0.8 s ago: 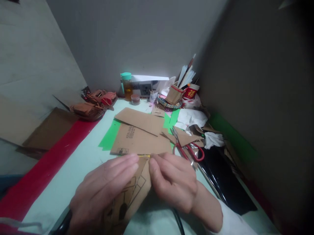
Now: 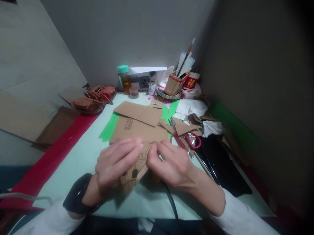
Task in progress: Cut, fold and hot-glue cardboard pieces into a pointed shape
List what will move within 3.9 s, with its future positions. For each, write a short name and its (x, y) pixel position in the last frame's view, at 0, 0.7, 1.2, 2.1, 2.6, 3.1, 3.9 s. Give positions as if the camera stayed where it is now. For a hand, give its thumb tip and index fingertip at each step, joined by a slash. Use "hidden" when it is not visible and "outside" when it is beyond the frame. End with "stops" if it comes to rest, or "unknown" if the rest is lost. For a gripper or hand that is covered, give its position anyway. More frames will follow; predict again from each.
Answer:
folded cardboard piece: (135, 170) (143, 172) (144, 166) (144, 163) (145, 161) (145, 171) (141, 179)
left hand: (136, 159)/(148, 147) (134, 161)/(151, 148) (128, 170)/(147, 156) (124, 168)/(141, 158) (130, 169)/(144, 156) (139, 167)/(151, 151) (142, 162)/(155, 153)
right hand: (154, 153)/(147, 152) (159, 162)/(151, 157) (155, 157)/(150, 161) (155, 154)/(148, 156) (147, 155)/(145, 156) (161, 160)/(148, 154) (154, 155)/(155, 134)

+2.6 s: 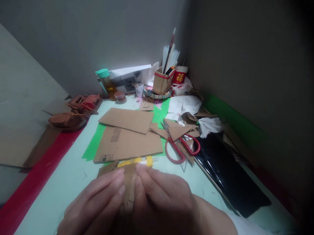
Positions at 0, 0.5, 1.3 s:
folded cardboard piece: (128, 195) (124, 219) outside
left hand: (109, 209)/(123, 191) (119, 206)/(129, 186) (124, 196)/(135, 188)
right hand: (129, 187)/(127, 186) (144, 198)/(130, 183) (136, 188)/(128, 164)

